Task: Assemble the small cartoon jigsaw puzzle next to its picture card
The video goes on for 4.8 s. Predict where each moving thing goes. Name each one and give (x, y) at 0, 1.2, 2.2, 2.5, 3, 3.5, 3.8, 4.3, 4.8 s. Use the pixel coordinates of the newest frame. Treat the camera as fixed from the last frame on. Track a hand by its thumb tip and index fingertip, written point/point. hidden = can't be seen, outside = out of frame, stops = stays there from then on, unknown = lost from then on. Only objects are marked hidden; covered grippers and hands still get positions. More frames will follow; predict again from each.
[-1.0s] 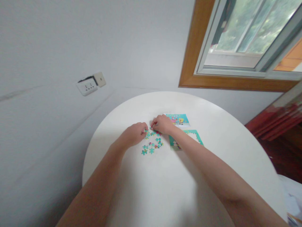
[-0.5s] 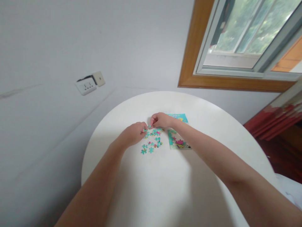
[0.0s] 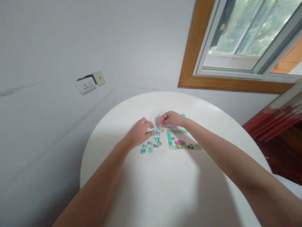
pink and teal jigsaw piece: (160, 126) (158, 133) (178, 135) (177, 134) (175, 135) (175, 138) (174, 139) (176, 141) (178, 139)
left hand: (152, 131)/(154, 129) (150, 134)/(149, 133) (169, 137)/(173, 136) (171, 141)/(174, 138) stops
right hand: (162, 125)/(160, 126) (160, 134)/(158, 133) (178, 135)/(178, 136) (180, 136)/(178, 136) (179, 137)/(177, 137) (177, 140)/(175, 140) (175, 141)/(174, 141) (177, 142)/(175, 140) (178, 140)/(178, 140)

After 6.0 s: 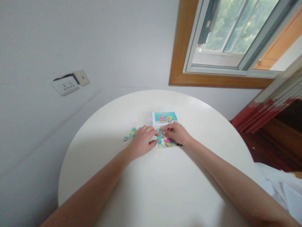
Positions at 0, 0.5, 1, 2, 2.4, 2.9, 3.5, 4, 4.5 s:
pink and teal jigsaw piece: (163, 132) (163, 132) (164, 130) (166, 134) (167, 134) (166, 133) (168, 126) (161, 131) (165, 132)
right hand: (165, 133)/(162, 132) (165, 133)/(163, 134) (168, 130)/(165, 130) (168, 135)/(169, 137) (169, 135)/(168, 136) (169, 133)/(168, 135) (170, 128)/(167, 128) (165, 131)/(161, 132) (167, 134)/(165, 131)

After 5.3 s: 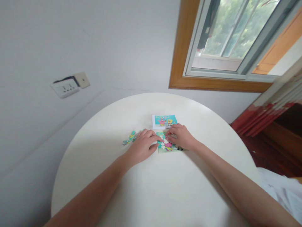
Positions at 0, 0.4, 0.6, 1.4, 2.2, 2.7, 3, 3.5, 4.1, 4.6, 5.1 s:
pink and teal jigsaw piece: (166, 136) (165, 135) (165, 134) (165, 137) (166, 134) (165, 136) (166, 134) (163, 135) (169, 133) (170, 137) (161, 140)
right hand: (168, 138)/(166, 136) (167, 139)/(166, 137) (167, 139)/(167, 136) (167, 139)/(166, 138) (166, 134)/(166, 135) (167, 138)/(165, 138) (169, 135)/(167, 136) (165, 137)/(164, 138) (171, 132)/(170, 133) (173, 137)/(170, 137) (164, 138)/(161, 139)

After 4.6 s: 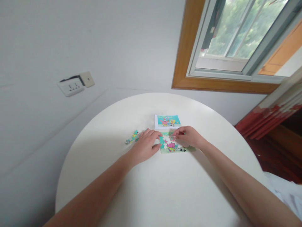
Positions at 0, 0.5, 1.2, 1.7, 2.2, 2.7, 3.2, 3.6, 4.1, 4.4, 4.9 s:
pink and teal jigsaw piece: (173, 137) (164, 139) hidden hidden hidden hidden (166, 141) stops
teal jigsaw piece: hidden hidden (132, 158) (132, 158) (132, 158) (132, 158) (131, 158) (131, 160) (135, 155) (178, 133) (187, 137)
left hand: (159, 144)/(162, 138) (161, 139)/(161, 140) (138, 137)/(137, 137) (137, 133)/(138, 134) (140, 134)/(141, 134) (138, 132)/(139, 133) (138, 131)/(140, 131) (138, 130)/(140, 130) (138, 130)/(140, 129) (142, 132)/(144, 131) (154, 137)/(158, 135)
right hand: (176, 137)/(173, 138) (167, 138)/(164, 139) (168, 139)/(164, 140) (150, 154)/(146, 150) (151, 155)/(149, 153) (147, 155)/(144, 152) (134, 159)/(133, 156) (133, 162)/(132, 159) (139, 154)/(133, 156) (179, 135)/(177, 134) (189, 138)/(187, 139)

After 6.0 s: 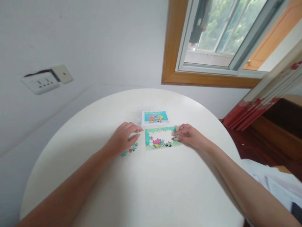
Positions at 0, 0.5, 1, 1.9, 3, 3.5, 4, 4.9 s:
left hand: (138, 135)/(141, 132) (138, 135)/(142, 132) (138, 133)/(141, 131) (136, 131)/(139, 129) (126, 140)/(129, 141) (113, 153)/(119, 146) (113, 156)/(118, 153) (106, 135)/(110, 136)
right hand: (175, 138)/(173, 137) (177, 139)/(174, 138) (180, 139)/(176, 139) (182, 139)/(178, 140) (182, 134)/(177, 137) (173, 139)/(168, 140) (149, 139)/(143, 137) (140, 130)/(138, 130)

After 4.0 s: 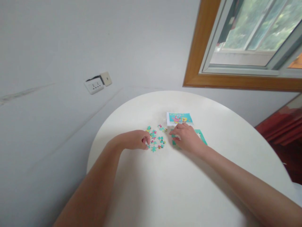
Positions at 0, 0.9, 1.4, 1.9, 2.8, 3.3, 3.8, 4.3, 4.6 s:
green multicolored jigsaw piece: hidden (141, 136) (141, 136) (141, 130) (142, 131) (143, 129) (144, 130) (144, 132) (145, 133)
left hand: (145, 148)/(148, 146) (139, 129)/(141, 130) (138, 138)/(141, 136) (137, 132)/(139, 130) (135, 130)/(139, 129) (142, 131)/(146, 128) (146, 133)/(146, 130) (145, 135)/(146, 133) (144, 136)/(146, 134)
right hand: (176, 137)/(169, 135) (166, 128)/(164, 128) (164, 130)/(160, 130) (163, 131)/(159, 132) (163, 130)/(158, 130) (158, 134)/(156, 132) (161, 130)/(156, 128) (156, 128)/(151, 127) (157, 128)/(153, 128)

